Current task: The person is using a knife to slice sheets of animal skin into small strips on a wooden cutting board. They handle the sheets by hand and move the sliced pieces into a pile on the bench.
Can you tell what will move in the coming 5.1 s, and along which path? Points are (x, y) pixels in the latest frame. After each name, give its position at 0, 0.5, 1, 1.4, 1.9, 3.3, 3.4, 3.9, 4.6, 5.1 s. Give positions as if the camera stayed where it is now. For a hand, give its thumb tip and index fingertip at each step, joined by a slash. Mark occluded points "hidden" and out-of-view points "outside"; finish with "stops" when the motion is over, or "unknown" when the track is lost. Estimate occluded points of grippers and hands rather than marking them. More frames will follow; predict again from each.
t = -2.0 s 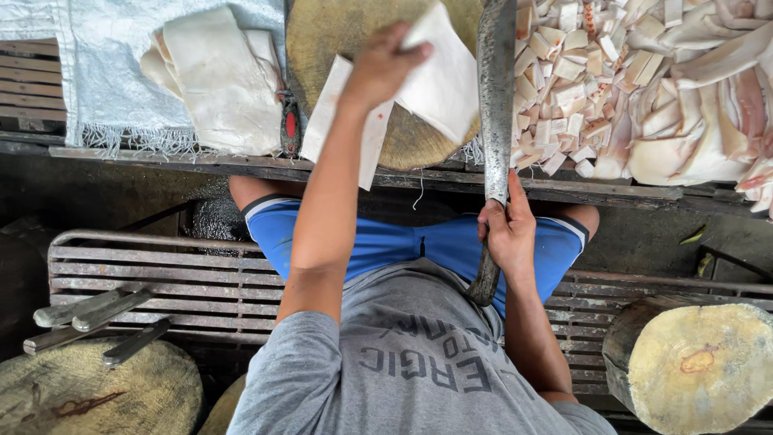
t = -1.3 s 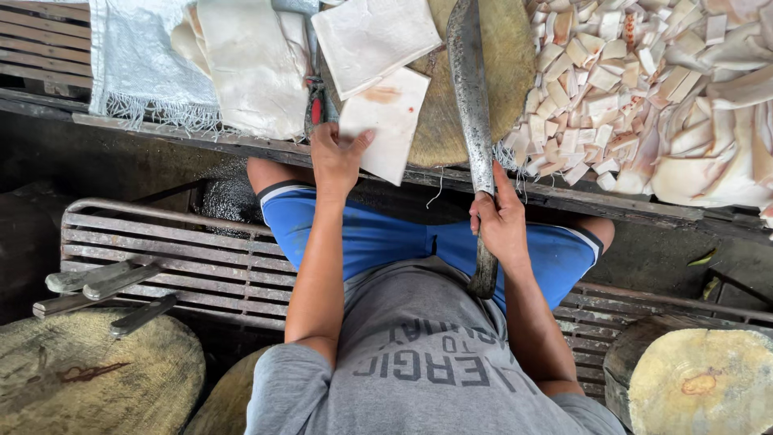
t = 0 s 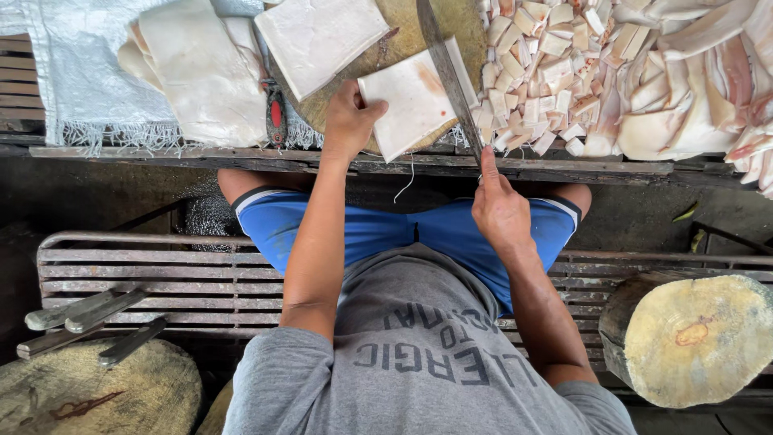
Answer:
long machete knife: (459, 103) (466, 91) (470, 100) (468, 108) (441, 108) (421, 113) (467, 124) (511, 113) (501, 95) (479, 84)
skin sheet with a reddish stain: (417, 99) (424, 87) (411, 98) (412, 102) (402, 105) (397, 102) (409, 98) (437, 111) (463, 91) outside
left hand: (384, 100)/(372, 91) (387, 101)/(378, 87) (387, 97)/(379, 90) (388, 101)/(379, 90) (388, 99)/(381, 84) (379, 123)/(358, 70) (371, 131)/(386, 64) (383, 114)/(475, 76) (432, 99)/(456, 70) (372, 36)/outside
right hand: (482, 185)/(489, 145) (491, 172)/(496, 128) (486, 185)/(498, 146) (489, 186)/(503, 145) (476, 188)/(480, 150) (468, 190)/(470, 149) (482, 189)/(494, 148) (501, 177)/(522, 142) (488, 163)/(510, 125) (472, 154)/(491, 114)

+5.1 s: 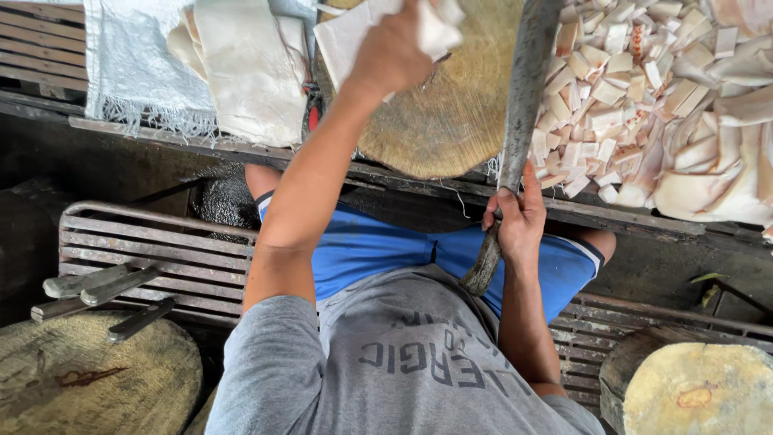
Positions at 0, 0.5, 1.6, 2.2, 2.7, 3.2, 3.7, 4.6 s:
long machete knife: (519, 127) (497, 136) (526, 154) (516, 151) (496, 135) (707, 255) (493, 133) (461, 136)
skin sheet with a reddish stain: (440, 27) hidden (367, 46) (380, 44) (355, 70) stops
plain white skin sheet: (350, 42) hidden (458, 116) (444, 121) (440, 122) (445, 119) (432, 128) (426, 135)
right hand: (502, 193)/(526, 157) (487, 196)/(508, 161) (512, 218)/(536, 177) (512, 225)/(532, 187) (501, 221)/(519, 184) (598, 248)/(641, 250) (499, 212)/(515, 176) (492, 219)/(510, 179)

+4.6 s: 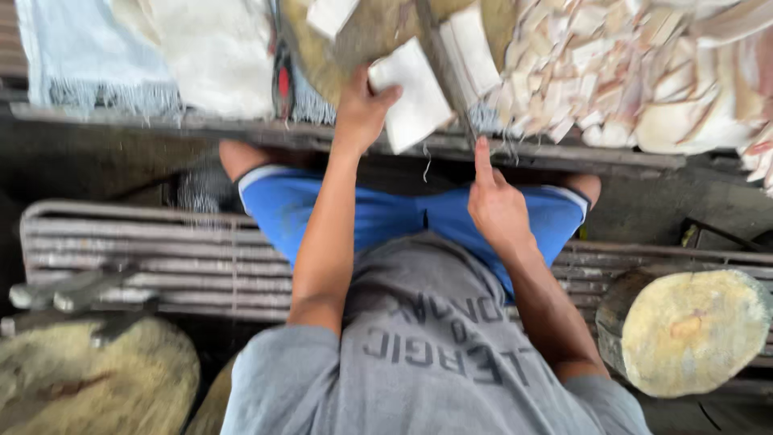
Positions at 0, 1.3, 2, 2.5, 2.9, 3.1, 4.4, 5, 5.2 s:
long machete knife: (451, 87) hidden (426, 91) (471, 95) (513, 99) (522, 91) (490, 93) (484, 98) (525, 95)
plain white skin sheet: (411, 94) (416, 83) (408, 114) (404, 110) (412, 85) (446, 65) outside (353, 5) (353, 5)
white skin strip: hidden hidden hidden hidden hidden hidden hidden (396, 27) (445, 46)
left hand: (400, 84)/(389, 64) (375, 83)/(359, 77) (407, 107)/(400, 98) (386, 108)/(375, 101) (415, 71)/(412, 40) (423, 102)/(464, 39) outside (401, 15)/outside (411, 56)/(401, 33)
right hand: (490, 173)/(506, 128) (498, 178)/(518, 154) (452, 149)/(455, 106) (485, 173)/(491, 139) (509, 168)/(530, 122) (511, 164)/(539, 119) (484, 162)/(504, 121) (482, 160)/(497, 121) (506, 173)/(539, 123)

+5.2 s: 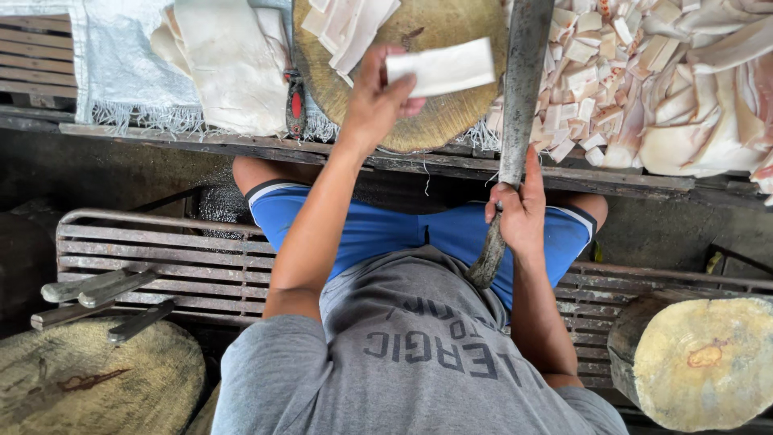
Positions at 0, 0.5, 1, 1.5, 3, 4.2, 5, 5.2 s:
long machete knife: (518, 115) (528, 118) (479, 103) (454, 101) (482, 109) (569, 120) (461, 101) (497, 100)
white skin strip: (441, 69) (437, 104) (430, 112) (431, 117) (425, 112) hidden hidden hidden
white skin strip: hidden hidden hidden hidden hidden (453, 69) (435, 116) (441, 111)
left hand: (408, 78)/(400, 57) (411, 116)/(414, 96) (411, 120)/(413, 102) (413, 124)/(412, 103) (413, 121)/(398, 107) (426, 83)/(431, 68) (408, 123)/(406, 110) (413, 121)/(412, 110)
right hand: (501, 188)/(532, 141) (528, 194)/(557, 156) (499, 193)/(508, 155) (486, 194)/(490, 153) (491, 198)/(497, 164) (549, 183)/(581, 143) (496, 200)/(499, 161) (513, 190)/(531, 156)

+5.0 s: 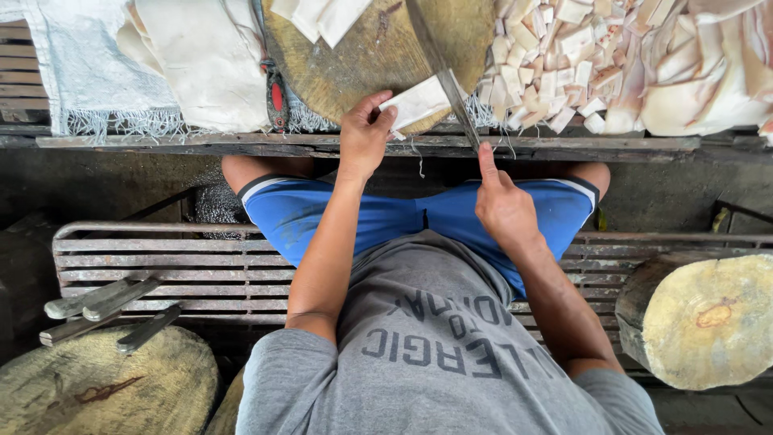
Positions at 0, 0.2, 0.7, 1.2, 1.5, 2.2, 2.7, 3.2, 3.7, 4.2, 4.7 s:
long machete knife: (447, 82) (484, 78) (500, 85) (604, 86) (469, 81) (554, 93) (543, 97) (461, 97) (511, 68) (552, 88) (500, 74)
white skin strip: hidden hidden hidden hidden hidden hidden hidden hidden hidden (435, 34) (435, 91)
left hand: (394, 110)/(391, 96) (399, 108)/(397, 96) (398, 106)/(395, 93) (399, 105)/(396, 93) (397, 105)/(394, 93) (404, 105)/(392, 93) (405, 105)/(392, 94) (388, 96)/(380, 76) (346, 44)/(325, 10) (413, 54)/(416, 47) (414, 98)/(411, 85)
right hand: (492, 183)/(492, 142) (508, 173)/(524, 136) (512, 175)/(523, 141) (522, 178)/(547, 154) (501, 178)/(512, 141) (537, 188)/(570, 157) (533, 190)/(564, 152) (494, 197)/(506, 156) (533, 142)/(548, 113) (538, 168)/(565, 127) (517, 171)/(536, 131)

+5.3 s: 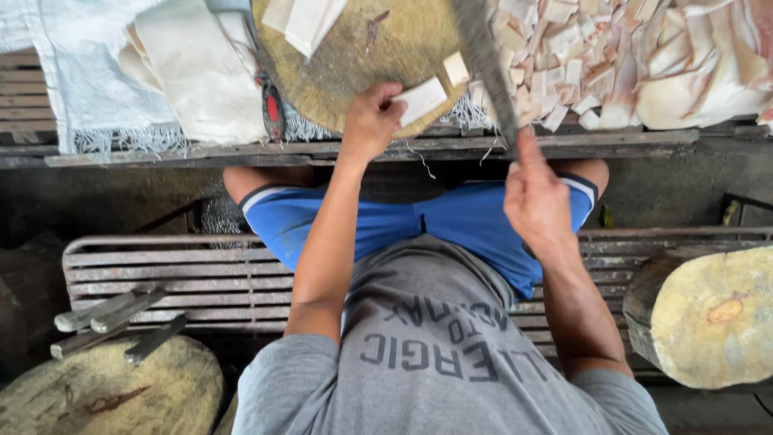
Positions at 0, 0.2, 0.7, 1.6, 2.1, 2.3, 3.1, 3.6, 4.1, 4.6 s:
long machete knife: (493, 79) (528, 78) (561, 79) (490, 80) (516, 58) (574, 67) (538, 73) (522, 66) (498, 71) (466, 78)
white skin strip: hidden hidden hidden hidden outside outside (422, 84) (412, 86) (407, 94) (407, 101)
left hand: (403, 96)/(398, 83) (405, 101)/(396, 84) (408, 98)/(398, 86) (358, 64)/(340, 38) (321, 34)/(298, 16) (332, 10)/(318, 8) (402, 99)/(391, 83) (398, 95)/(392, 82) (396, 95)/(391, 84) (405, 96)/(388, 89)
right hand: (518, 167)/(532, 127) (509, 172)/(544, 140) (520, 174)/(562, 151) (509, 183)/(527, 144) (537, 138)/(557, 106) (566, 139)/(590, 103) (534, 173)/(563, 139) (531, 160)/(557, 124) (517, 172)/(538, 131) (508, 182)/(518, 139)

